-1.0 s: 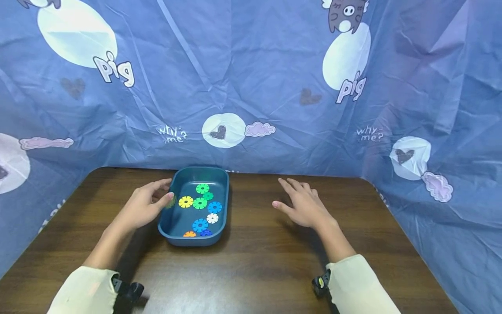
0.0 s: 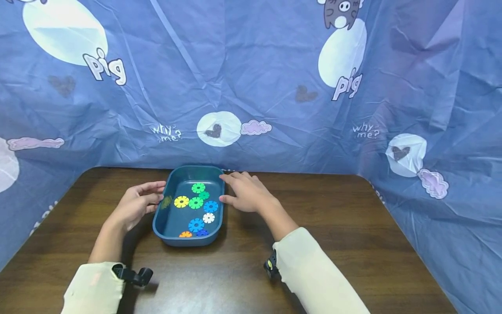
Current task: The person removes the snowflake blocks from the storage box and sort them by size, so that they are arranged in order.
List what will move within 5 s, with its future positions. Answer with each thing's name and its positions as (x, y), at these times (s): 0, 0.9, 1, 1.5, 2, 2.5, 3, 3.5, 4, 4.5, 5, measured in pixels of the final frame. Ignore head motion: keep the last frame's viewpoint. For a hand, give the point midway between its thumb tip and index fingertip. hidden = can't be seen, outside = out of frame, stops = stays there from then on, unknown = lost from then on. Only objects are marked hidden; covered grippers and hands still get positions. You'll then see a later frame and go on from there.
large green snowflake block: (196, 203) (196, 203) (196, 203) (196, 203) (194, 205) (187, 213) (184, 214) (185, 214) (184, 213) (182, 212) (196, 193)
right hand: (219, 185) (189, 198) (188, 198) (188, 198) (191, 202) (187, 210) (184, 212) (185, 212) (184, 211) (185, 205) (199, 185)

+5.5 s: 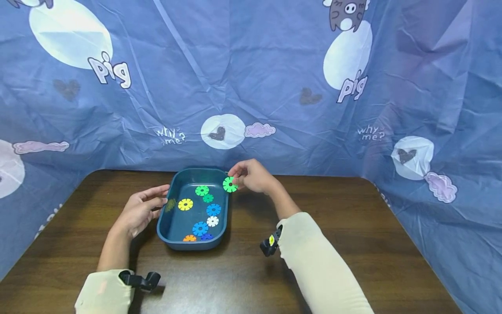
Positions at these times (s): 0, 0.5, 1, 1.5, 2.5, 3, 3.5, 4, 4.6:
large green snowflake block: (231, 184) (250, 188) (251, 193) (246, 192) stops
right hand: (231, 178) (250, 183) (251, 188) (247, 188) (244, 180) (225, 180) (203, 196) (196, 219) (198, 226)

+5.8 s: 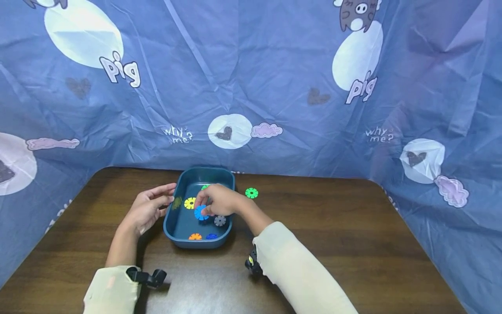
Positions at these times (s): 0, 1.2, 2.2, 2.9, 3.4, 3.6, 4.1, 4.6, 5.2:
large blue snowflake block: (202, 213) (252, 188) (266, 192) stops
right hand: (199, 208) (249, 183) (265, 189) (264, 190) (265, 190) (264, 188) (245, 178) (219, 186) (208, 200)

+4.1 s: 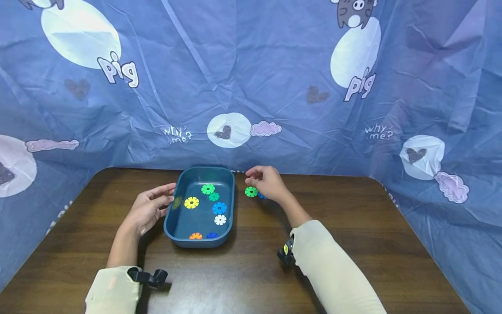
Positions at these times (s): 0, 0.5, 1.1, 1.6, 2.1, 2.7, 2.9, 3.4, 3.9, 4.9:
large blue snowflake block: (220, 208) (220, 208) (220, 208) (217, 209) (214, 210) (212, 210) (211, 210) (209, 204) (213, 192) (276, 192)
right hand: (244, 177) (219, 185) (208, 199) (215, 207) (211, 209) (208, 211) (208, 211) (205, 202) (210, 189) (271, 187)

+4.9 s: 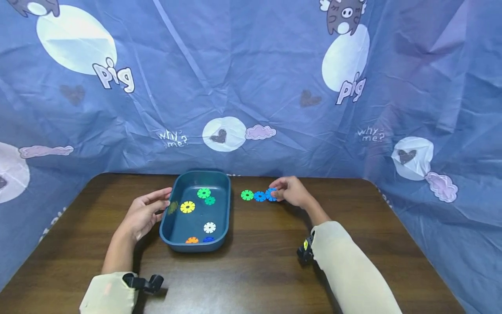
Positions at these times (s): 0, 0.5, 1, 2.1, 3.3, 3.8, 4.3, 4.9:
right hand: (267, 189) (270, 190) (271, 193) (270, 189) (206, 182) (189, 195) (184, 202) (185, 208)

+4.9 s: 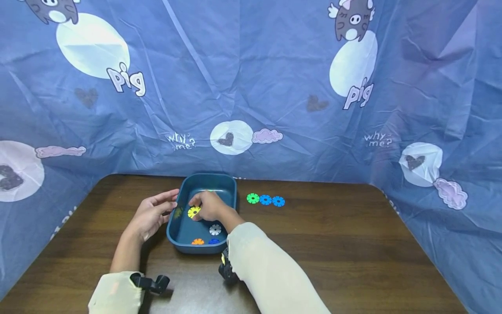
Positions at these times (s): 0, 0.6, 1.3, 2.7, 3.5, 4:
large yellow snowflake block: (195, 212) (195, 218) (203, 203) (283, 191) (293, 200) (291, 202)
right hand: (192, 210) (193, 215) (201, 197) (280, 185) (290, 195) (289, 197)

